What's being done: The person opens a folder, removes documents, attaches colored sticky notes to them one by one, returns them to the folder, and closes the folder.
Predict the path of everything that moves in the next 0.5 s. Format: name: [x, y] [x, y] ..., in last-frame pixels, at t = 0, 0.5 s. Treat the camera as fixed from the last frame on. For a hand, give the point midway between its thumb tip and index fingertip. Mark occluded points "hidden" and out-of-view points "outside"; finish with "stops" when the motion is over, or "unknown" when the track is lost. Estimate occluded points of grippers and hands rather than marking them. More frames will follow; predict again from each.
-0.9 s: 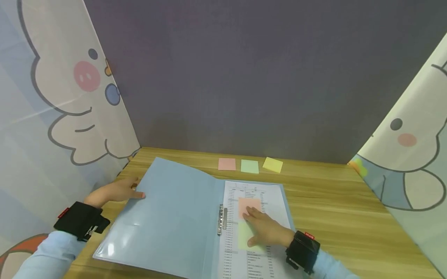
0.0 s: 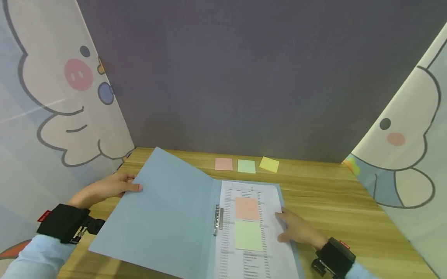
light blue folder: [198, 223] [208, 221]
left hand: [138, 186] [156, 171]

